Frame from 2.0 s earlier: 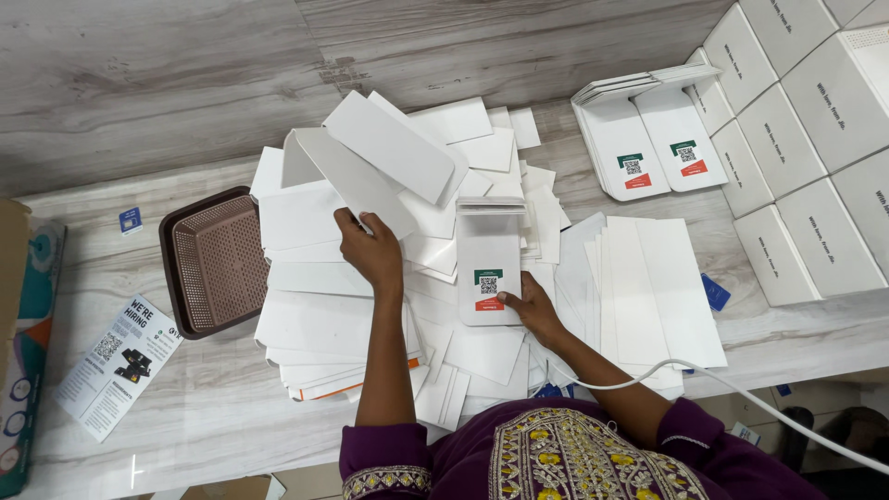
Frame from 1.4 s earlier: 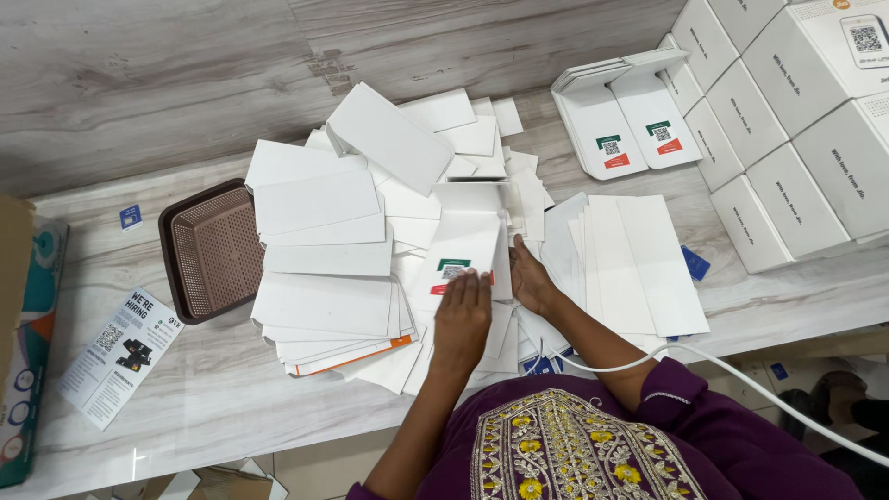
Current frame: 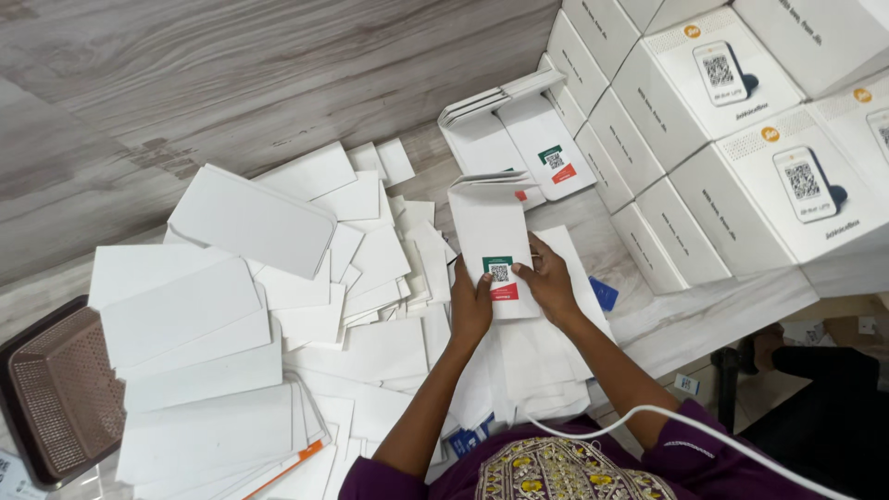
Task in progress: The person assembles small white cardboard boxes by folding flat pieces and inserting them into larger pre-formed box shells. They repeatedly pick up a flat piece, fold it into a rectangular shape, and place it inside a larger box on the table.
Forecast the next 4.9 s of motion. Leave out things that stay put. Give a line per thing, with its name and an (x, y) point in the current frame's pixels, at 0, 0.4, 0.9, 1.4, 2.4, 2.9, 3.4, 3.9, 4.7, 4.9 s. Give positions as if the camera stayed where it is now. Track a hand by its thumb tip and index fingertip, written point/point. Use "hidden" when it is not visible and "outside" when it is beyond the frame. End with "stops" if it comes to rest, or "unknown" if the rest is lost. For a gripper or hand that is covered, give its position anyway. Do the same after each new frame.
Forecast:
white QR code stand: (493, 247) (499, 178) (492, 173) (489, 166) (493, 174) stops
white QR code stand: (253, 221) (253, 221) (253, 221) (253, 221) (253, 221) (260, 241) (276, 285) (406, 307) (412, 298) (421, 288)
white QR code stand: hidden hidden hidden hidden hidden hidden (203, 249) (247, 246) (245, 357) (318, 398)
left hand: (486, 274)/(467, 249) (523, 231)/(479, 194) (522, 227)/(474, 194) (522, 234)/(469, 179) (350, 273)/(318, 261) (286, 277)/(281, 283) (340, 342)/(329, 334) (308, 281)/(267, 277) (291, 368)/(286, 357) (390, 384)/(396, 373)
right hand: (515, 268)/(522, 234) (526, 239)/(527, 176) (526, 230)/(515, 170) (521, 221)/(511, 168) (442, 298)/(439, 279) (437, 330)/(435, 317) (393, 334)/(387, 291) (419, 322)/(427, 297) (431, 317)/(438, 290) (447, 297)/(428, 297)

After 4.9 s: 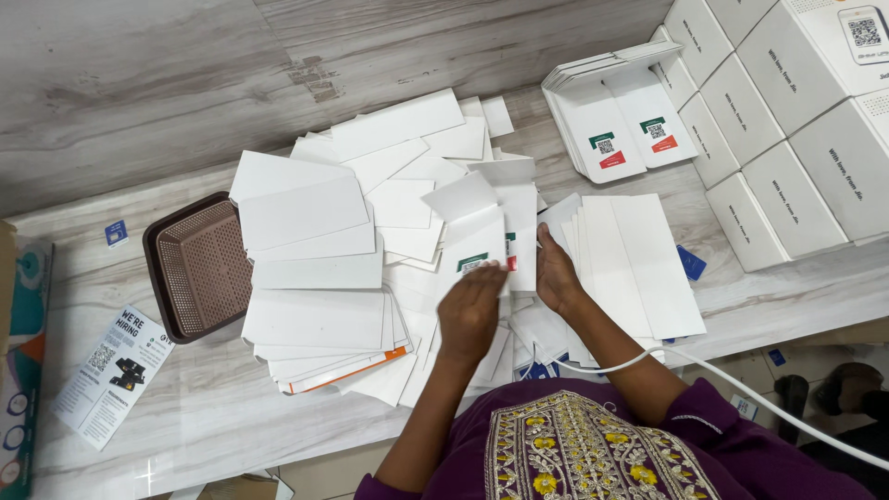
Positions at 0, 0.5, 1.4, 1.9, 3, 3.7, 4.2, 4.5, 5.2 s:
white QR code stand: (517, 215) (497, 199) (495, 208) (497, 208) (498, 211) hidden hidden hidden hidden
white QR code stand: (468, 243) (489, 277) (485, 283) (485, 283) (496, 292) hidden hidden hidden hidden
white QR code stand: (317, 272) (317, 272) (317, 272) (315, 263) (450, 291) (482, 271) (492, 283) (509, 219) (670, 113)
left hand: (494, 281)/(502, 270) (468, 287)/(462, 272) (396, 306)/(355, 286) (351, 266)/(344, 269) (452, 357)/(451, 322) (476, 291)/(434, 253) (480, 288)/(473, 278) (489, 267)/(468, 237) (634, 193)/(616, 141)
right hand: (542, 226)/(517, 230) (500, 278)/(499, 257) (498, 282)/(502, 274) (499, 282)/(502, 274) (512, 272)/(504, 274) (507, 280)/(511, 256) (508, 296)/(519, 261) (531, 258)/(537, 233) (654, 192)/(670, 138)

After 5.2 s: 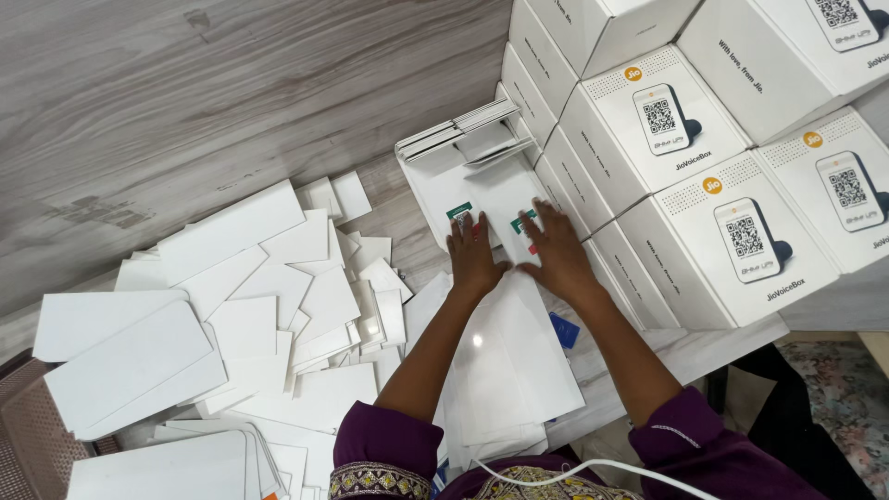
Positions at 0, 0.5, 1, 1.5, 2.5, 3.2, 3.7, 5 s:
white QR code stand: (511, 201) (513, 187) (510, 172) (506, 169) (503, 163) (499, 197) stops
white QR code stand: (156, 399) (156, 399) (156, 399) (156, 399) (156, 399) (156, 399) (178, 381) (233, 399)
left hand: (508, 266)/(480, 215) (478, 255)/(480, 219) (510, 246)/(486, 200) (508, 242)/(480, 192) (510, 248)/(476, 184) (383, 350)/(370, 329) (213, 377)/(184, 390) (300, 431)/(287, 426)
right hand: (521, 270)/(524, 216) (536, 246)/(519, 204) (529, 229)/(515, 204) (528, 231)/(512, 208) (526, 223)/(509, 199) (399, 353)/(397, 324) (370, 406)/(371, 383) (338, 453)/(317, 401)

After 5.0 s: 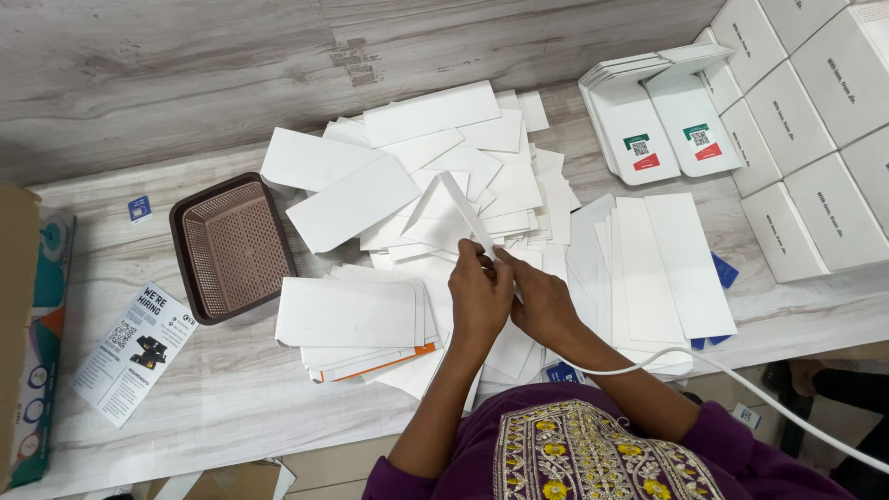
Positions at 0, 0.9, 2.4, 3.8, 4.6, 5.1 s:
white QR code stand: (449, 215) (516, 220) (521, 166) hidden hidden hidden
white QR code stand: (353, 203) (352, 164) (515, 248) hidden hidden hidden
white QR code stand: (317, 160) (317, 160) (318, 160) (508, 247) (537, 241) (609, 208)
left hand: (499, 258)/(484, 253) (322, 185)/(324, 180) (334, 172)/(307, 169) (495, 266)/(468, 234) (520, 281)/(506, 255) (593, 257)/(568, 220)
right hand: (508, 298)/(500, 248) (538, 251)/(532, 240) (524, 267)/(527, 252) (541, 266)/(538, 254) (544, 283)/(558, 267) (622, 256)/(641, 220)

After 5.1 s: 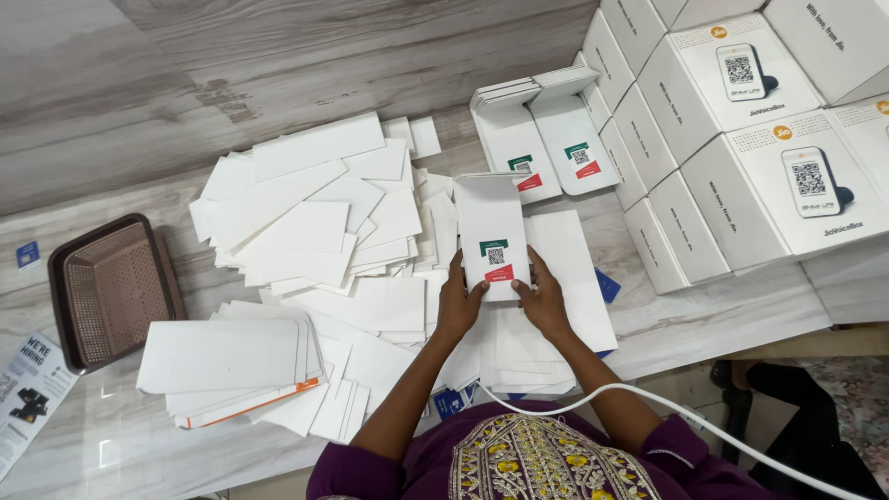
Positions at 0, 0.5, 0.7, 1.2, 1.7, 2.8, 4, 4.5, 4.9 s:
white QR code stand: (492, 237) (519, 156) (520, 153) (518, 151) (508, 157) stops
stack of white stands with orange edge: (233, 378) (233, 378) (233, 378) (233, 378) (233, 378) (238, 372) (384, 295) (381, 300) (366, 304)
left hand: (484, 285)/(460, 250) (528, 231)/(491, 177) (527, 227)/(490, 168) (525, 221)/(489, 168) (525, 255)/(509, 221) (231, 385)/(163, 406) (341, 302)/(330, 287) (345, 317)/(298, 296) (379, 326)/(358, 303)
right hand: (513, 282)/(529, 245) (540, 224)/(542, 180) (542, 217)/(540, 179) (545, 212)/(537, 176) (527, 230)/(527, 189) (342, 352)/(336, 327) (407, 301)/(426, 276) (427, 291)/(441, 279) (433, 288)/(436, 283)

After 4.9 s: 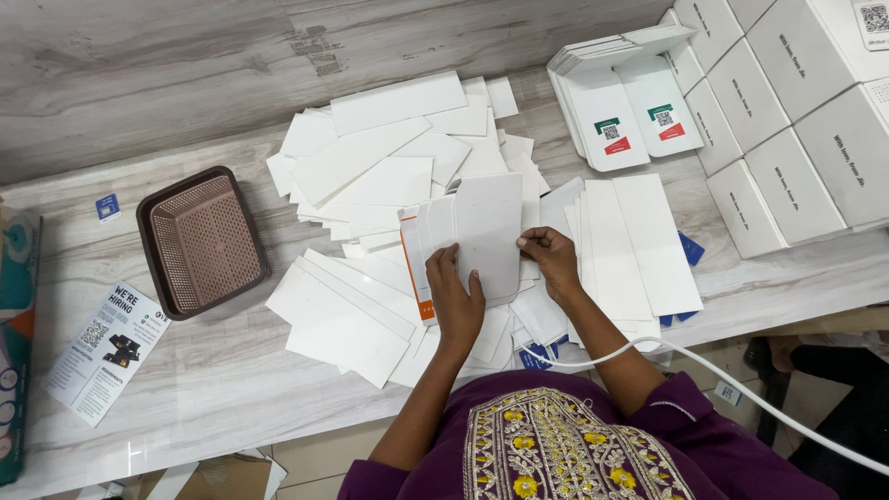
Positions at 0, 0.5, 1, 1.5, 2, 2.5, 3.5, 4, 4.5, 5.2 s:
white QR code stand: (490, 233) (487, 240) (511, 228) (548, 235) (550, 214) (553, 192) hidden hidden hidden hidden
white QR code stand: hidden hidden (484, 248) (484, 244) (557, 254) (570, 271) (566, 242) (567, 245) (585, 208) (585, 208)
white QR code stand: hidden hidden hidden hidden (442, 258) (442, 258) (445, 242) (451, 238) (572, 242) (558, 258)
left hand: (473, 271)/(453, 247) (458, 263)/(447, 247) (472, 259)/(478, 257) (456, 258)/(456, 250) (516, 267)/(508, 245) (548, 273)/(529, 253) (492, 276)/(430, 246) (439, 245)/(423, 238) (602, 291)/(597, 268) (553, 294)/(526, 266)
right hand: (519, 240)/(521, 236) (516, 245)/(519, 238) (539, 232)/(543, 226) (531, 269)/(530, 242) (546, 278)/(546, 253) (551, 307)/(543, 260) (563, 314)/(540, 262) (551, 305)/(543, 266) (603, 242)/(610, 221) (564, 281)/(569, 241)

